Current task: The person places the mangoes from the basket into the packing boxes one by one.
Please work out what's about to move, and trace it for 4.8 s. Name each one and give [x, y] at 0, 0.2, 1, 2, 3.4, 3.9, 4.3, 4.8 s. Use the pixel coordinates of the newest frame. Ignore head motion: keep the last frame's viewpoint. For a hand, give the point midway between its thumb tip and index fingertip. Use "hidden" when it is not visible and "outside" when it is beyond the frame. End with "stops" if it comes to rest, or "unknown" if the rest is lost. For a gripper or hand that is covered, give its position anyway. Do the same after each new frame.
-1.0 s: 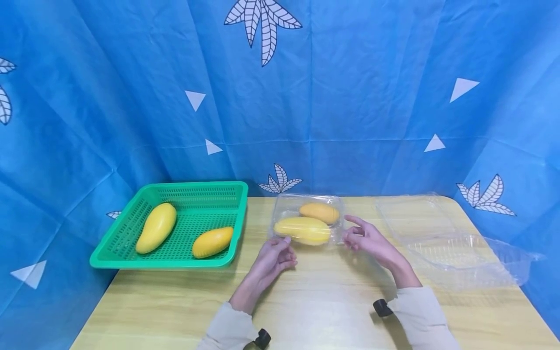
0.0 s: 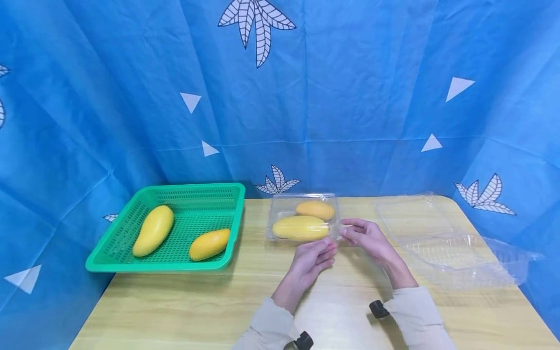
left hand: [329, 242] [332, 239] [335, 238] [334, 239] [318, 241] [309, 249] [283, 223] [263, 218]

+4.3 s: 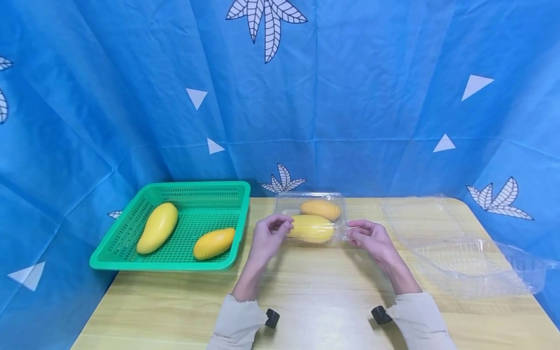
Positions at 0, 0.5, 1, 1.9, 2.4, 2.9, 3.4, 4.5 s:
left hand: [289, 224] [268, 218] [271, 222] [271, 226] stops
right hand: [346, 229] [346, 229] [347, 229] [357, 223] [338, 231] [318, 246] [301, 250] [277, 237]

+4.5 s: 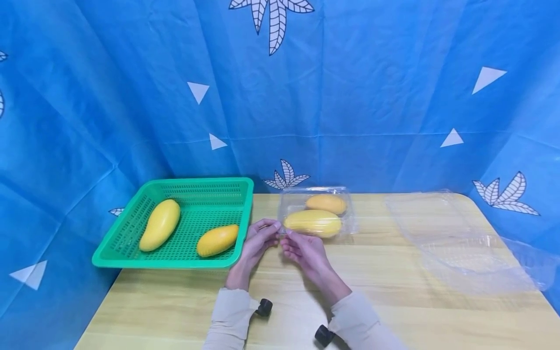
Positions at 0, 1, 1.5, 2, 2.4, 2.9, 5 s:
right hand: [281, 235] [282, 234] [284, 237] [303, 241] [338, 233] [399, 210] unknown

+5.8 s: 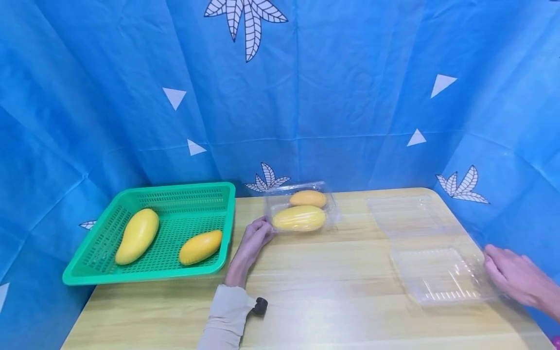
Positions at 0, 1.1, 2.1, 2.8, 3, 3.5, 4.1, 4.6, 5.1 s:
clear plastic box with two mangoes: [301, 208] [312, 205] [345, 200] [373, 200] [382, 199] [395, 198] stops
empty clear plastic clamshell box: [427, 247] [433, 260] [450, 279] [444, 282] [441, 283] [436, 282] [421, 285] [397, 290] [365, 288]
left hand: [269, 231] [280, 223] [312, 216] [342, 216] [351, 216] [366, 215] [355, 214] [336, 213] [309, 201]
right hand: [488, 264] [502, 283] [522, 311] [517, 315] [515, 315] [509, 314] [498, 318] [468, 318] [427, 309]

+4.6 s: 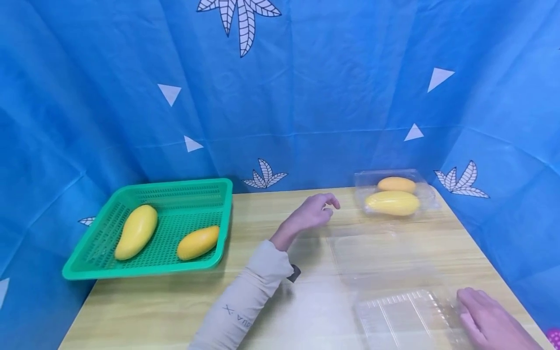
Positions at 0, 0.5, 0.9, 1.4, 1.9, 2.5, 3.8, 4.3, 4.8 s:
empty clear plastic clamshell box: [392, 286] [361, 283] [338, 275] [325, 254] [322, 240] [322, 233] stops
left hand: [332, 210] [304, 198] [264, 178] [205, 164] [164, 167] [146, 184] [146, 208] [149, 219] [144, 220]
right hand: [462, 314] [421, 304] [396, 289] [378, 266] [367, 253] [362, 248] [364, 244] stops

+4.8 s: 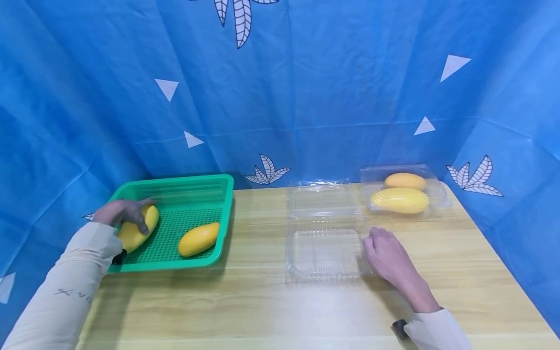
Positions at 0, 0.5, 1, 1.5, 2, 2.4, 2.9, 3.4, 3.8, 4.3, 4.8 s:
large yellow mango: [139, 228] [128, 225] [133, 217] [154, 207] [165, 195] [175, 198] [203, 201] [228, 198] [248, 203] [276, 210] [302, 222]
left hand: [145, 217] [141, 208] [151, 201] [171, 186] [173, 170] [182, 173] [205, 182] [227, 185] [251, 191] [277, 201] [302, 217]

